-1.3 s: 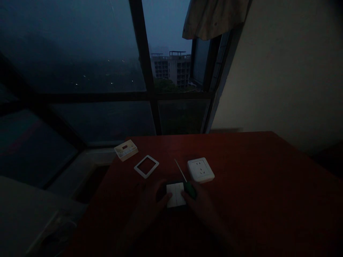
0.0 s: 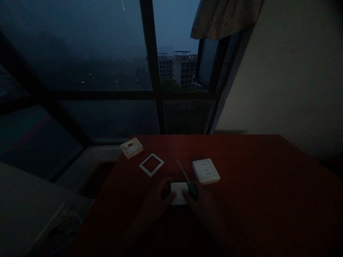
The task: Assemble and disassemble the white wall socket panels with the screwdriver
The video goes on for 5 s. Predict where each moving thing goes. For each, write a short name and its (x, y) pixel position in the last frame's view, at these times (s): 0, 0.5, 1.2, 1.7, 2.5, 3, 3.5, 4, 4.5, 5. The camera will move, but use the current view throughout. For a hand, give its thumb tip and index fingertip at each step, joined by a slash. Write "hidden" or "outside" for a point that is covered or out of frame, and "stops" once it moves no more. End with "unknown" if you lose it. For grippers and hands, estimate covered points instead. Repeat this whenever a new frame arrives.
white rocker switch panel: (179, 193) (178, 190) (179, 191) (181, 191) (180, 191) (180, 190) (180, 190) (178, 187) (131, 167) (129, 168)
white square switch trim frame: (152, 165) (154, 164) (174, 176) (180, 188) (180, 189) (179, 188) (180, 188) (178, 185) hidden hidden
left hand: (173, 193)/(172, 179) (158, 171)/(154, 158) (170, 189)/(173, 165) (175, 206)/(182, 179) (176, 207)/(182, 178) (177, 205)/(181, 177) (176, 204)/(181, 177) (173, 200)/(176, 172) (133, 172)/(130, 155) (133, 171)/(130, 155)
right hand: (186, 191)/(188, 185) (190, 190)/(187, 183) (191, 187)/(188, 183) (192, 187)/(189, 188) (191, 191)/(188, 189) (191, 190)/(188, 189) (191, 190)/(187, 192) (191, 189)/(188, 189) stops

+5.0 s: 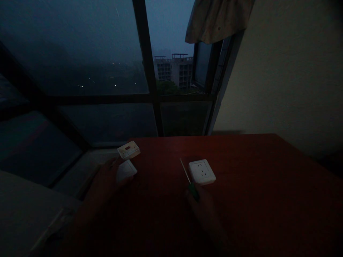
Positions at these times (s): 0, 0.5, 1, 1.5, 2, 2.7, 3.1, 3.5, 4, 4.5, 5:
green-handled screwdriver: (190, 183) (215, 169) (197, 178) (221, 221) (219, 221) (217, 221) (215, 217) (214, 219) (211, 209) (215, 205) (217, 205)
white five-hole wall socket: (202, 172) (201, 172) (188, 182) (188, 182) (188, 182) (187, 181) (186, 180) (187, 179) (190, 184) stops
white square socket trim frame: hidden hidden hidden hidden hidden hidden hidden hidden (191, 182) (166, 163) (172, 166)
left hand: (131, 174)/(127, 158) (189, 194)/(188, 168) (190, 199)/(185, 170) (189, 196)/(185, 168) (189, 195)/(185, 167) (189, 193)/(186, 167) (189, 192)/(184, 166) (189, 190)/(184, 166) (194, 198)/(189, 169) (170, 169)/(165, 154) (171, 172)/(170, 157)
right hand: (189, 191)/(187, 189) (213, 174)/(213, 174) (198, 183)/(195, 176) (227, 235)/(223, 218) unknown

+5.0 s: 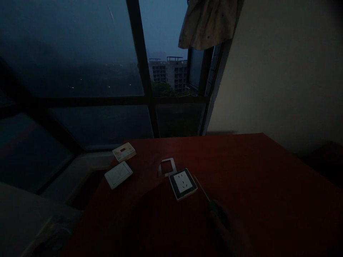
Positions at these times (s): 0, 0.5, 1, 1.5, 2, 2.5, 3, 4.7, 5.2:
green-handled screwdriver: (211, 202) (224, 186) (223, 183) (215, 173) (207, 163) (200, 164) (202, 168) (205, 165) (205, 165)
white five-hole wall socket: (183, 183) (189, 186) stops
left hand: (166, 172)/(165, 158) (191, 201)/(187, 175) (193, 204)/(188, 176) (193, 204)/(188, 176) (192, 203)/(188, 176) (192, 203)/(188, 176) (191, 204)/(187, 177) (191, 203)/(179, 173) (190, 203)/(178, 174)
right hand: (214, 211)/(212, 202) (235, 193)/(226, 188) (226, 180)/(222, 183) unknown

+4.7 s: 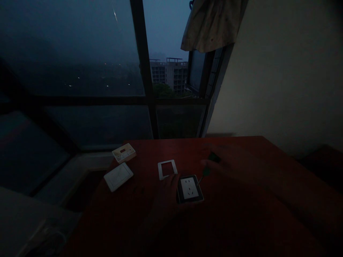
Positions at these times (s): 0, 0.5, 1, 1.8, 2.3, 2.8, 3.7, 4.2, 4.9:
right hand: (208, 165)/(201, 154) (208, 161)/(207, 156) (208, 166)/(201, 154) (205, 161)/(203, 152) (208, 161)/(207, 156) (208, 162)/(200, 153) (203, 162)/(206, 161) (207, 166)/(200, 157) (204, 162)/(200, 148)

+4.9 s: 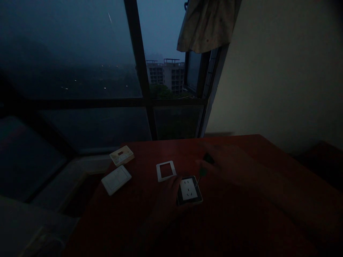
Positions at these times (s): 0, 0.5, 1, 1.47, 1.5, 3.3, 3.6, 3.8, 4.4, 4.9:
green-handled screwdriver: (204, 168) (205, 167) (204, 169) (205, 169) (204, 168) (224, 180) (223, 182) stops
white five-hole wall socket: (189, 190) (189, 190) (189, 190) (189, 190) (189, 190) (201, 194) stops
left hand: (191, 206)/(181, 177) (191, 206)/(182, 177) (191, 207)/(182, 177) (189, 205)/(182, 177) (189, 205)/(182, 177) (199, 188)/(199, 184) (202, 187)/(202, 181) unknown
right hand: (201, 163)/(198, 149) (203, 161)/(201, 150) (206, 167)/(198, 159) (207, 167)/(203, 161) (209, 168)/(202, 162) (235, 178)/(232, 175) (234, 180)/(230, 177) stops

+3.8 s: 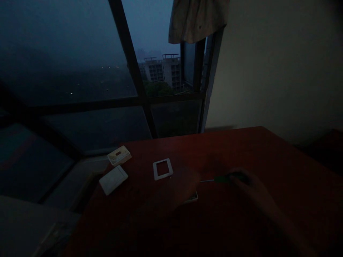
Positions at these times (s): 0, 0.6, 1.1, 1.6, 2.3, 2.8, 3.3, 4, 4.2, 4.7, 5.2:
green-handled screwdriver: (222, 178) (222, 179) (222, 180) (223, 177) (197, 171) (184, 174) (181, 175) (179, 173) (179, 175) (177, 172) (178, 170)
white five-hole wall socket: (192, 196) (192, 196) (192, 196) (192, 196) (178, 189) stops
right hand: (233, 176)/(230, 173) (233, 177)/(231, 174) (234, 177)/(231, 174) (235, 174)/(233, 171) (204, 165)/(199, 159) (188, 171)/(184, 165) (177, 168)/(184, 167) (177, 166)/(175, 159) (181, 176)/(170, 160) (179, 175)/(171, 164) (177, 164)/(177, 156)

